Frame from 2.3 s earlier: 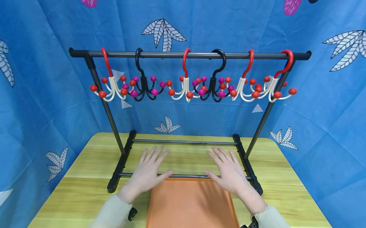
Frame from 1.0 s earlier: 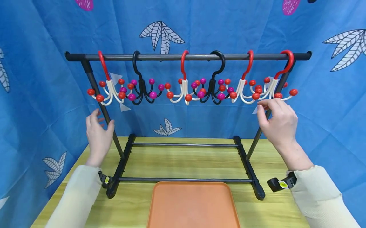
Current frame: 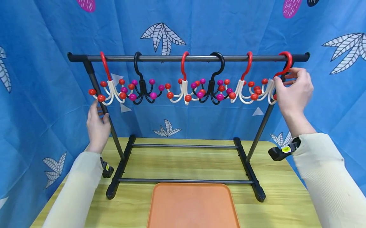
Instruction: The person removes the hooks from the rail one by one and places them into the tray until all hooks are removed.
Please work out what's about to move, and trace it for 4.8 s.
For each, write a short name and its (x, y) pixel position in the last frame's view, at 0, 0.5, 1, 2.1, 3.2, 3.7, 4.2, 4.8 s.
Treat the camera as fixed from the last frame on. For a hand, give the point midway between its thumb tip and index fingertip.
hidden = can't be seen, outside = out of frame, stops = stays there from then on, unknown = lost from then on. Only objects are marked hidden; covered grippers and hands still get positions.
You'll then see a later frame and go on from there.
red and white multi-prong hook: (271, 85) (276, 81) (282, 75) (277, 92) (243, 160) (228, 178) (222, 188) (219, 193)
right hand: (283, 72) (285, 64) (297, 59) (294, 73) (250, 151) (234, 171) (228, 184) (226, 190)

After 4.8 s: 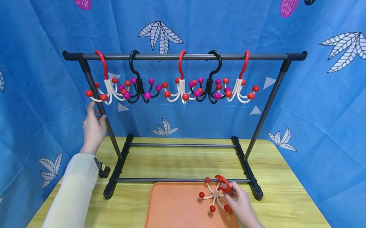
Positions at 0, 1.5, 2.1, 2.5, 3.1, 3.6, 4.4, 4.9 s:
red and white multi-prong hook: (238, 85) (238, 85) (238, 85) (239, 81) (250, 78) (247, 100) (220, 136) (207, 153)
right hand: (224, 189) (247, 73) (241, 69) (243, 64) (257, 59) (256, 82) (225, 124) (210, 144)

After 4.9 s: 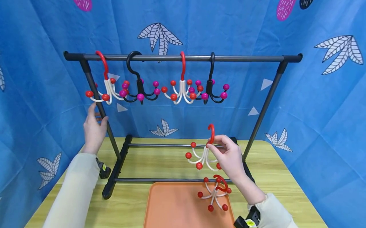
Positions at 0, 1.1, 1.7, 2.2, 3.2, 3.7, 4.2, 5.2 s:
red and white multi-prong hook: (206, 153) (194, 186) (195, 192) (194, 194) stops
black hook with magenta balls: (209, 86) (209, 86) (209, 86) (209, 86) (209, 86) (209, 86) (206, 86) (220, 82)
right hand: (209, 143) (195, 176) (196, 186) (197, 191) (215, 128) (220, 91) (214, 71) (223, 64)

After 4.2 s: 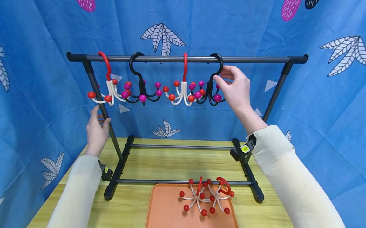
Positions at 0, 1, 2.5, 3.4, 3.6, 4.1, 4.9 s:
black hook with magenta balls: (210, 87) (224, 84) (205, 137) (184, 165) (180, 169) (176, 183) (172, 192)
right hand: (218, 73) (228, 66) (209, 125) (185, 155) (182, 159) (175, 173) (171, 183)

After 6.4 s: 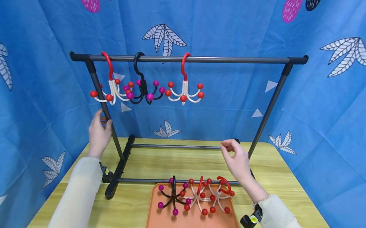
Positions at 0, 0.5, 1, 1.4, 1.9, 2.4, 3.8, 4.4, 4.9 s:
red and white multi-prong hook: (185, 87) (185, 87) (185, 87) (185, 87) (185, 87) (186, 88) (196, 95) (196, 120) (204, 139)
left hand: (109, 114) (94, 103) (93, 82) (120, 69) (166, 70) (189, 74) (201, 80) (200, 105) (209, 126)
right hand: (221, 145) (258, 124) (272, 112) (269, 110) (269, 112) stops

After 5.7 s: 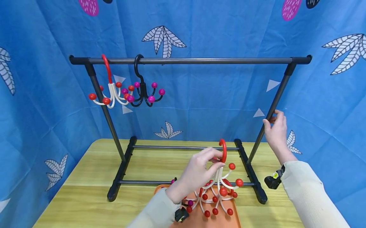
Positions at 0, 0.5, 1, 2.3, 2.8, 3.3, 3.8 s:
red and white multi-prong hook: (220, 173) (225, 189) (228, 206) (227, 220) stops
left hand: (226, 161) (231, 177) (237, 196) (233, 217) (233, 219) (226, 203) (202, 163)

